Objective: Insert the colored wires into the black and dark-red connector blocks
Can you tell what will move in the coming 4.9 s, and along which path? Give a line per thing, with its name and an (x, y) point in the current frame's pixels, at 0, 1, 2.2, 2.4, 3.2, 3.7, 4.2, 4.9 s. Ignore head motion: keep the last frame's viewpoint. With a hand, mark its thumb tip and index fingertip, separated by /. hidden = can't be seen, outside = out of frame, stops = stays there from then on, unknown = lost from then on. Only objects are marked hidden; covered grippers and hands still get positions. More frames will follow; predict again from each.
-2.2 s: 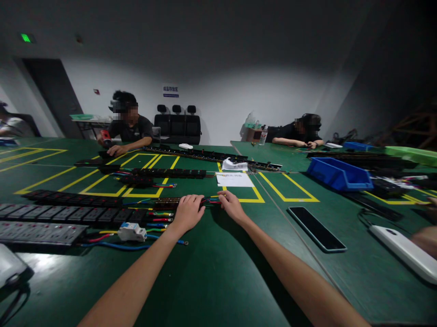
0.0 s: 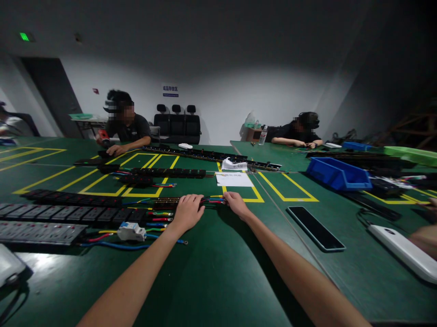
right hand: (224, 192)/(222, 201) (224, 193)/(225, 197) (224, 193)/(225, 203) (223, 194)/(224, 205) (224, 194)/(225, 204) (224, 194)/(224, 199) (220, 195)/(221, 196) (214, 200)/(216, 200)

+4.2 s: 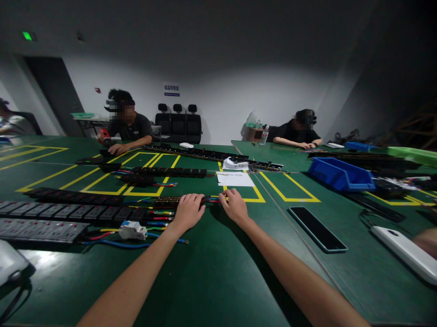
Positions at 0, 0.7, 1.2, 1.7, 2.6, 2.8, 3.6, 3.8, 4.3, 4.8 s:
left hand: (204, 205)/(205, 196) (204, 203)/(204, 193) (204, 201)/(201, 187) (197, 203)/(202, 189) (207, 206)/(206, 192) stops
right hand: (221, 195)/(222, 196) (215, 199)/(217, 199) (217, 197)/(219, 204) (220, 195)/(223, 203) (231, 194)/(230, 198) (231, 195)/(230, 201) (230, 194)/(230, 201) (232, 193)/(230, 202) (228, 191)/(228, 201) (233, 188)/(229, 192)

